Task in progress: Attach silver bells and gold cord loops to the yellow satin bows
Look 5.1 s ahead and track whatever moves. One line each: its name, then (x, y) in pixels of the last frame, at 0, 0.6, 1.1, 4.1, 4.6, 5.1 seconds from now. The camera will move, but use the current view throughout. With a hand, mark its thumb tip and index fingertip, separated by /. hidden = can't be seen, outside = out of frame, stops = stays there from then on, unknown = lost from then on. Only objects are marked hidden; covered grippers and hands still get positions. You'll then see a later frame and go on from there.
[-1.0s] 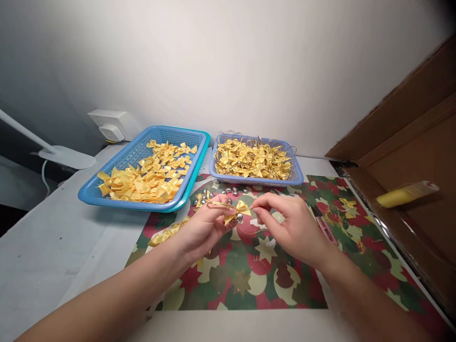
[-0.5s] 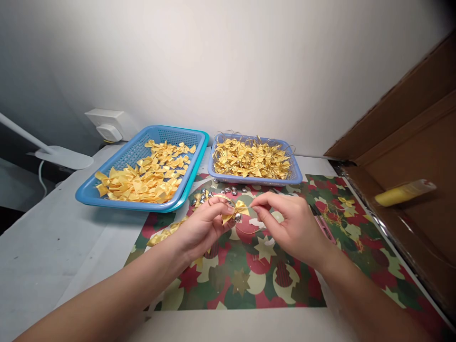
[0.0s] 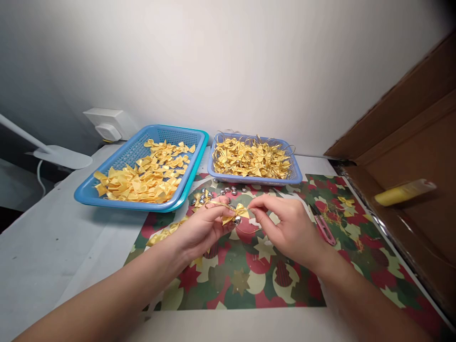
left hand: (236, 213)/(225, 206) (235, 209)/(224, 204) (234, 206)/(216, 204) (236, 217)/(220, 210) (237, 213)/(222, 208) (245, 217)/(242, 213)
right hand: (257, 209)/(250, 216) (252, 208)/(248, 219) (244, 206)/(244, 213) unknown

